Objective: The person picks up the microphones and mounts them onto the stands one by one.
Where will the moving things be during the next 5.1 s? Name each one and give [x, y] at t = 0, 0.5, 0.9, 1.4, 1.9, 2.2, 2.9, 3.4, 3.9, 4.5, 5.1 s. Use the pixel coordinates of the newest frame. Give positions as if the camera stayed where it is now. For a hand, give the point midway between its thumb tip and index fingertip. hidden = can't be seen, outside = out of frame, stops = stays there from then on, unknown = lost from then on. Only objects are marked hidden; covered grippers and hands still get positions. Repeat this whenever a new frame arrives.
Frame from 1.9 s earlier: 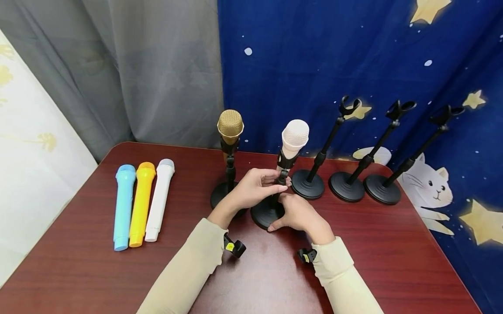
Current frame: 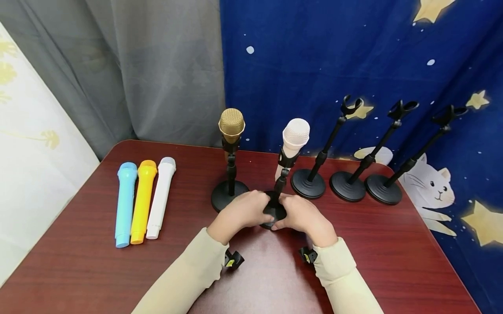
black microphone stand: [279, 187] [277, 186] [275, 182] [272, 174] [269, 167] [270, 166] [271, 172] stops
pale pink microphone: [289, 150] [290, 149] [287, 147] [283, 140] [280, 133] stops
left hand: [267, 215] [264, 218] [260, 219] [260, 211] [258, 202] [257, 197] [188, 186] [158, 179] [163, 181] [157, 183] [168, 188]
right hand: [269, 218] [268, 219] [266, 218] [263, 210] [261, 201] [260, 193] [304, 174] [336, 153] [336, 145] [313, 150] [312, 161]

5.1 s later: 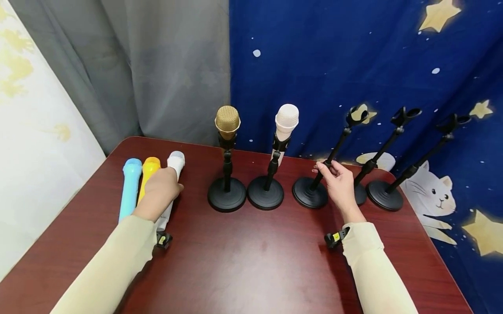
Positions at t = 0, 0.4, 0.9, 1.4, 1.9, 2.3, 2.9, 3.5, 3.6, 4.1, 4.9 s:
white microphone: [170, 188] [165, 178] [179, 166] [189, 149] [221, 133] [263, 130] [279, 125] [276, 130] [276, 129] [275, 147] [269, 140]
black microphone stand: [326, 167] [326, 176] [319, 191] [301, 201] [285, 204] [271, 206] [263, 201] stops
left hand: [172, 185] [163, 175] [174, 158] [184, 148] [222, 139] [257, 135] [288, 138] [286, 136] [285, 137] [284, 143] [283, 151]
right hand: [314, 164] [313, 174] [302, 192] [285, 204] [267, 210] [254, 212] [246, 207] stops

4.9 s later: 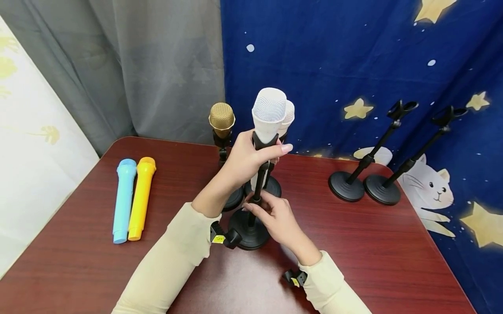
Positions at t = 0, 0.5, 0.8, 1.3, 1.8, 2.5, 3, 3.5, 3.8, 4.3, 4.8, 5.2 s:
white microphone: [264, 137] [264, 139] [264, 138] [264, 138] [264, 138] [264, 138] [264, 138] [261, 146] [261, 172] stops
left hand: [279, 148] [266, 143] [240, 170] [255, 201] [262, 201] [259, 206] [260, 202] [255, 200] stops
right hand: [242, 204] [241, 213] [245, 226] [246, 230] stops

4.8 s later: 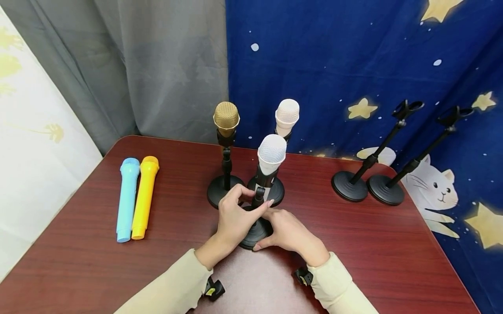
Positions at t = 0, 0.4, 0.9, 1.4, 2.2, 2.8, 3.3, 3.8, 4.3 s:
white microphone: [266, 174] [266, 174] [266, 174] [266, 174] [266, 174] [266, 174] [262, 172] [292, 184] [315, 180]
black microphone stand: [258, 205] [258, 205] [258, 205] [257, 205] [257, 205] [257, 205] [257, 205] [285, 218] [307, 212]
left hand: [259, 199] [259, 201] [258, 200] [261, 201] [257, 202] [258, 203] [240, 234] [265, 241] [285, 238]
right hand: [249, 232] [249, 231] [252, 226] [251, 227] [252, 229] [251, 229] [248, 230] [273, 247] [293, 246]

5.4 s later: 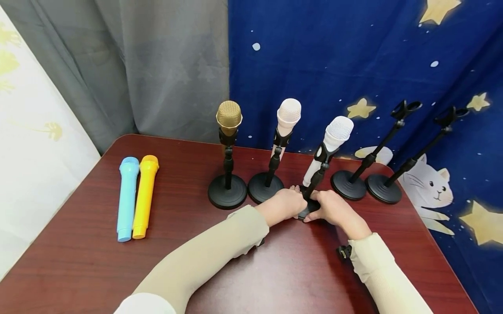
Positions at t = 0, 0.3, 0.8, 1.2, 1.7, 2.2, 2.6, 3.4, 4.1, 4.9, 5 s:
black microphone stand: [316, 180] [317, 173] stops
yellow microphone: [145, 196] [145, 196] [145, 196] [145, 196] [145, 196] [145, 196] [144, 192] [154, 195] [160, 178] [198, 170] [203, 168]
black microphone stand: [369, 159] [369, 159] [369, 159] [369, 159] [369, 159] [369, 159] [369, 159] [370, 161] [371, 178] [355, 209] [350, 212]
left hand: [296, 209] [297, 203] [296, 197] [286, 201] [184, 196] [149, 193] [150, 188] [150, 190] [158, 174] [204, 169] [209, 165]
right hand: [302, 213] [302, 206] [301, 200] [318, 181] [378, 161] [385, 149] [380, 145] [363, 152] [362, 171] [340, 203] [333, 207]

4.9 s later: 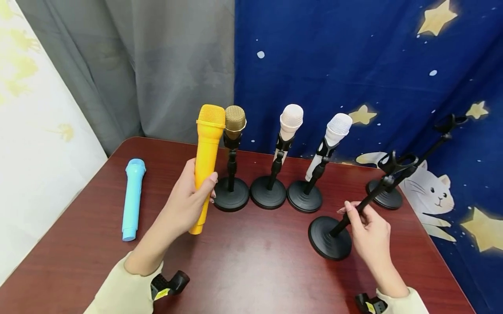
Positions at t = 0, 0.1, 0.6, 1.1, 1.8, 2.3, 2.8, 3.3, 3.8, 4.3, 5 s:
yellow microphone: [205, 168] [210, 167] [237, 154] [246, 130] [256, 124] [257, 128] [257, 127] [254, 128] [256, 131] [261, 140] [263, 139]
black microphone stand: [355, 212] [351, 215] [307, 210] [275, 200] [255, 198] stops
left hand: [209, 169] [214, 166] [235, 149] [243, 129] [263, 134] [266, 137] [266, 137] [266, 140] [268, 143] [270, 145] [274, 146]
right hand: [341, 206] [334, 209] [291, 207] [259, 203] [239, 203] [236, 206] stops

